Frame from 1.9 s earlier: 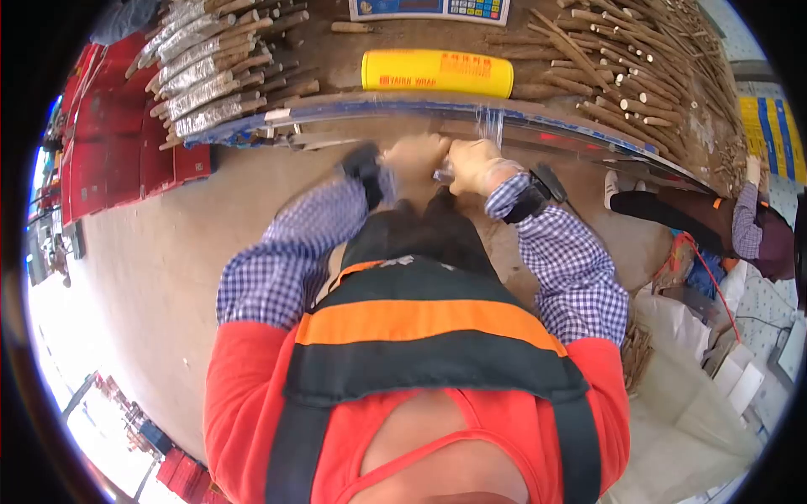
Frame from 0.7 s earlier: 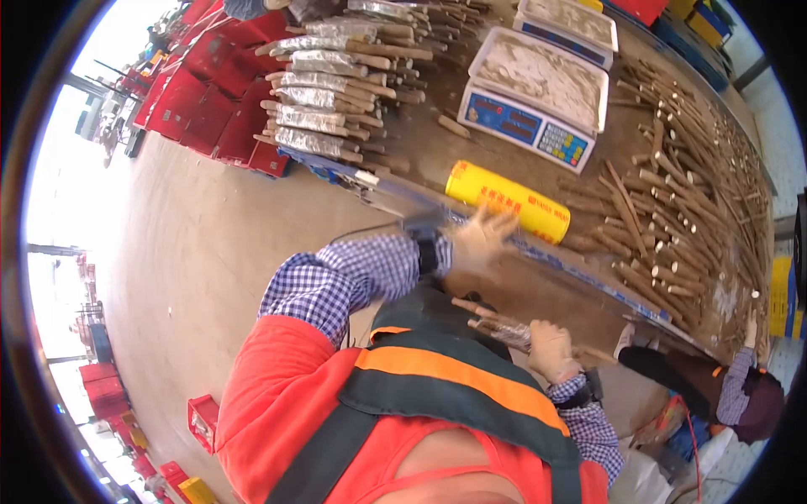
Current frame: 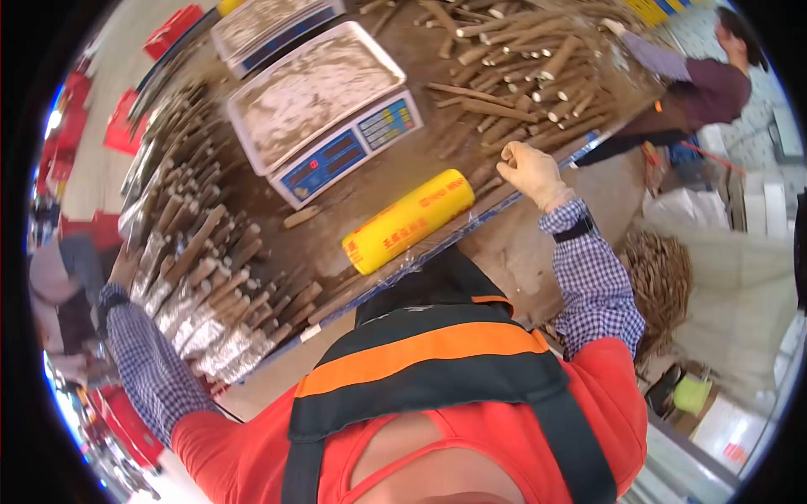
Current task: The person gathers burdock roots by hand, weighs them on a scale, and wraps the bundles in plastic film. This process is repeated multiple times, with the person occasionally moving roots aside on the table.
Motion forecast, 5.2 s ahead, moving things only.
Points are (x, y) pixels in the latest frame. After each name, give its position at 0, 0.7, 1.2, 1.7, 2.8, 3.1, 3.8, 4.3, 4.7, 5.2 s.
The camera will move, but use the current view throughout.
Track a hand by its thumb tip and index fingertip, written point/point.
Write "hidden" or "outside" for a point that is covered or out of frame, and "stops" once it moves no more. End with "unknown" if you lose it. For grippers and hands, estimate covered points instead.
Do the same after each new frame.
bundle of burdock roots: hidden (479, 154) (515, 121) (314, 76) (335, 85) (335, 85) (335, 85) (318, 85) (318, 79) (341, 93)
left hand: (137, 252)/(132, 237) (472, 130)/(458, 113) (518, 110)/(511, 104) (310, 72)/(308, 83) (250, 87)/(254, 89) (281, 81)/(272, 89) (242, 87)/(245, 90) (298, 79)/(290, 73) (308, 65)/(305, 64) (339, 75)/(325, 74)
right hand: (498, 166)/(505, 154) (553, 89)/(550, 93) (512, 114)/(508, 118) (315, 76)/(336, 61) (363, 80)/(387, 49) (364, 75)/(394, 48) (351, 44)/(371, 19) (319, 60)/(336, 36) (321, 62)/(338, 60) (335, 80)/(331, 84)

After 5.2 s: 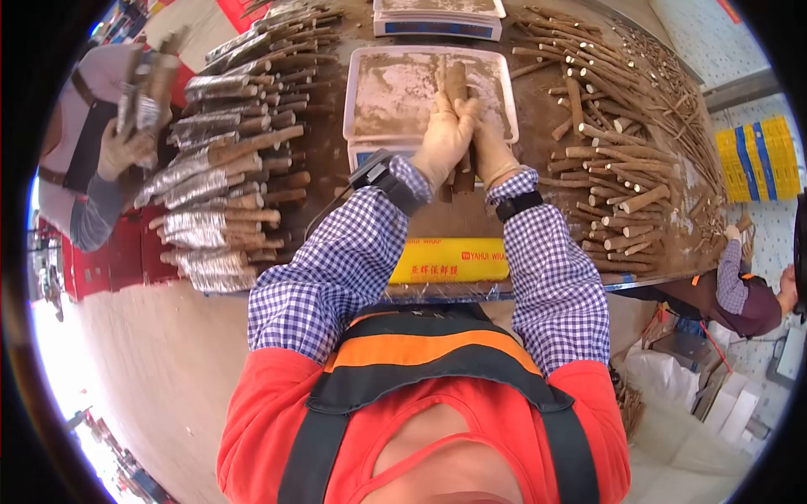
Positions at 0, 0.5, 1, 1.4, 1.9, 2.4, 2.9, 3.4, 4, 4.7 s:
yellow roll of plastic film: (449, 261) (449, 261) (435, 243) (443, 267) (425, 259) stops
bundle of burdock roots: (459, 120) (507, 240) (544, 268) (480, 262) (426, 329) (418, 352) (417, 348) (430, 352) (424, 342) (475, 354)
left hand: (469, 105)/(456, 93) (534, 263)/(485, 205) (398, 270)/(371, 270) (439, 336)/(445, 328) (411, 337)/(410, 315) (415, 375)/(417, 346) (410, 371)/(410, 354) (416, 362)/(419, 350) (415, 360)/(409, 345) (463, 363)/(476, 337)
right hand: (462, 106)/(454, 104) (515, 244)/(488, 225) (556, 281)/(536, 255) (483, 296)/(462, 262) (426, 351)/(421, 333) (434, 369)/(431, 349) (422, 369)/(428, 344) (433, 376)/(431, 343) (420, 357)/(422, 343) (478, 354)/(476, 343)

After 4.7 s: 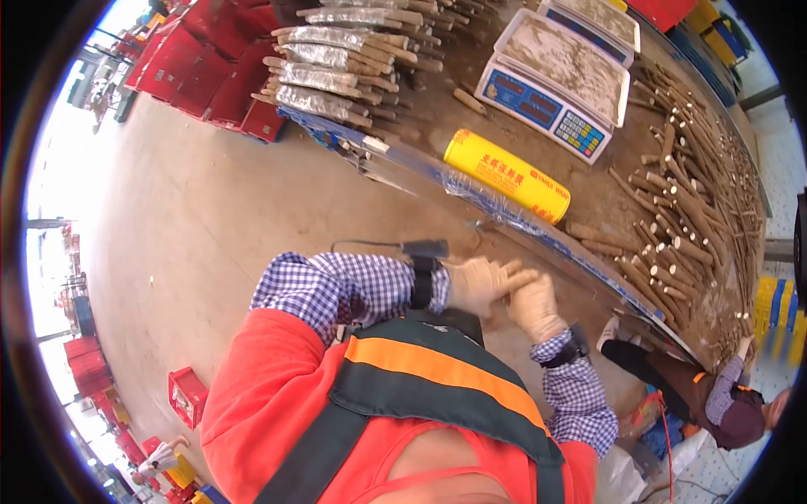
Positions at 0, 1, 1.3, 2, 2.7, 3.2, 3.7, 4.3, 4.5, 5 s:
bundle of burdock roots: (507, 292) outside hidden hidden hidden hidden hidden hidden hidden hidden
long thick burdock root: hidden hidden (715, 225) (714, 243) (668, 128) (596, 64) (571, 57) (593, 56) (588, 55) (599, 41)
short burdock root: hidden hidden (703, 253) (710, 261) (689, 203) (591, 85) (623, 148) (610, 121) (590, 91) (586, 28)
long thin burdock root: hidden hidden hidden hidden (651, 100) (603, 77) (551, 60) stops
left hand: (498, 285)/(527, 259) outside (647, 187)/(666, 168) (692, 241)/(692, 214) (626, 107)/(633, 90) (550, 65)/(561, 41) (573, 32)/(571, 28) (561, 52)/(563, 40) (562, 50)/(569, 37) (589, 40)/(584, 33)
right hand: (508, 297)/(511, 284) (576, 249)/(588, 247) (664, 288)/(666, 289) (709, 271)/(713, 264) (679, 213)/(690, 200) (600, 105)/(601, 85) (622, 172)/(628, 159) (610, 142)/(614, 129) (596, 110)/(598, 95) (599, 79)/(610, 75)

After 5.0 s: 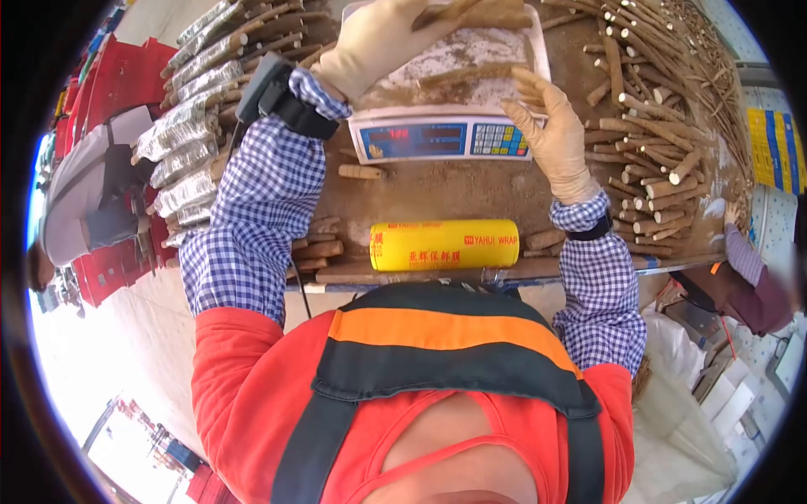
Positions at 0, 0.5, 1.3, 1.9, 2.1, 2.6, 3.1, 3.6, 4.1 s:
long thick burdock root: (473, 14) (420, 29) (391, 23) (397, 38) (462, 99) (539, 279) (544, 304) (542, 291) (466, 313)
short burdock root: (441, 13) (392, 10) (309, 18) (352, 118) (444, 208) (525, 315) (530, 335) hidden hidden
long thin burdock root: (460, 77) (578, 181) (563, 202) stops
left hand: (457, 35)/(443, 17) (486, 74)/(474, 57) (341, 9)/(326, 3) (359, 105)/(372, 102) (458, 188)/(464, 176) (549, 301)/(546, 277) (506, 311)/(491, 282) (454, 261)/(439, 248) (458, 334)/(453, 318)
right hand: (500, 104)/(514, 69) (566, 173)/(562, 173) (440, 29)/outside (465, 54)/(470, 28) (521, 184)/(531, 145) (542, 322)/(546, 277) (541, 342)/(523, 318) (535, 335)/(526, 302) (471, 325)/(468, 312)

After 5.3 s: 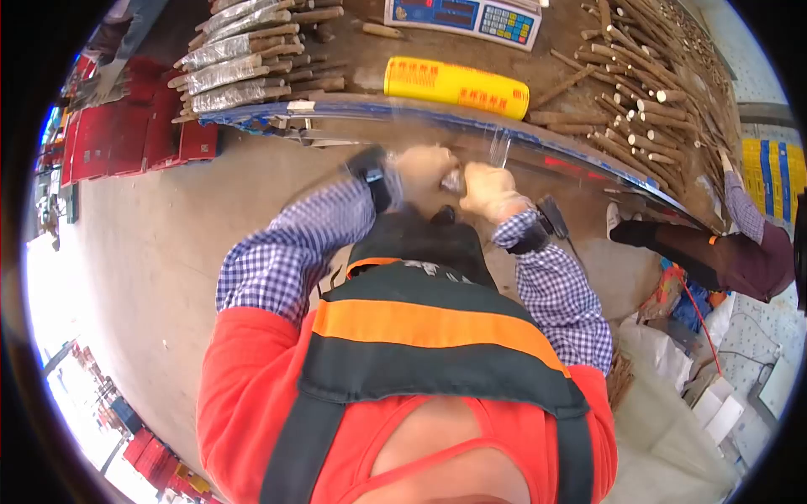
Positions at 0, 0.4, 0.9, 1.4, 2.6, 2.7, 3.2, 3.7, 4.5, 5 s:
long thick burdock root: (454, 180) (451, 172) (440, 162) (453, 230) outside outside hidden hidden hidden hidden
bundle of burdock roots: hidden hidden hidden hidden hidden hidden (661, 105) (596, 27) outside outside
left hand: (441, 178)/(443, 153) (444, 193)/(451, 168) (444, 163)/(453, 141) (455, 153)/(472, 131) (477, 4)/outside (580, 67)/(592, 51) (656, 112)/(648, 97) (624, 38)/(619, 37) outside outside
right hand: (454, 196)/(469, 166) (455, 186)/(463, 163) (455, 159)/(455, 152) (472, 241)/(470, 226) (646, 128)/(660, 137) (665, 124)/(679, 138) (667, 116)/(676, 134) (623, 46)/(632, 38) (577, 136)/(576, 134) (577, 131)/(581, 122)

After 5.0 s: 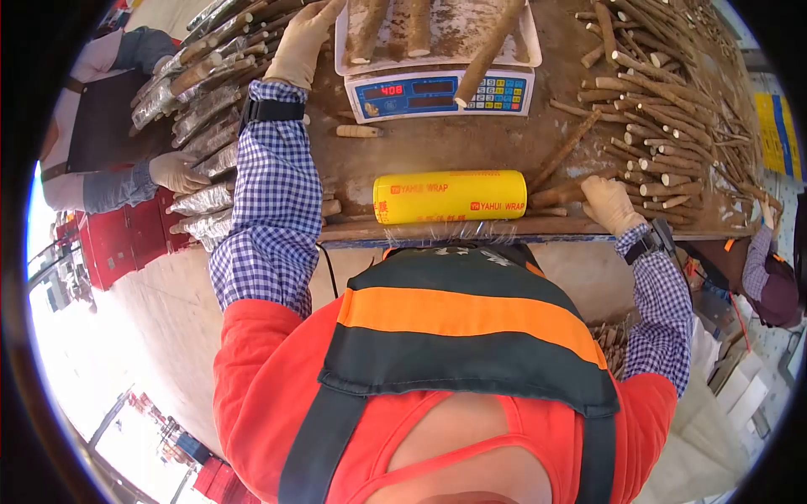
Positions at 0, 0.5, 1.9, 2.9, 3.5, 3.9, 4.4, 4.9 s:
long thin burdock root: (564, 150) (564, 150) hidden (564, 97) (476, 36) (462, 20) (455, 46) (554, 213)
bundle of burdock roots: (420, 28) (437, 20) (444, 12) (428, 22) (428, 22) (442, 14) (438, 59) (543, 225)
short burdock root piece: (565, 193) (561, 107) hidden hidden hidden hidden hidden hidden
left hand: (335, 3)/(342, 5) (480, 16)/outside (442, 5)/outside (372, 4)/(364, 3) outside outside (473, 59)/(468, 50) (445, 210)/(403, 184)
right hand: (586, 202)/(590, 192) (556, 117)/(561, 111) (440, 12)/(468, 11) (555, 99)/(566, 93) (504, 27)/(517, 28) (432, 9)/(440, 23) (450, 109)/(479, 60) (539, 266)/(532, 236)

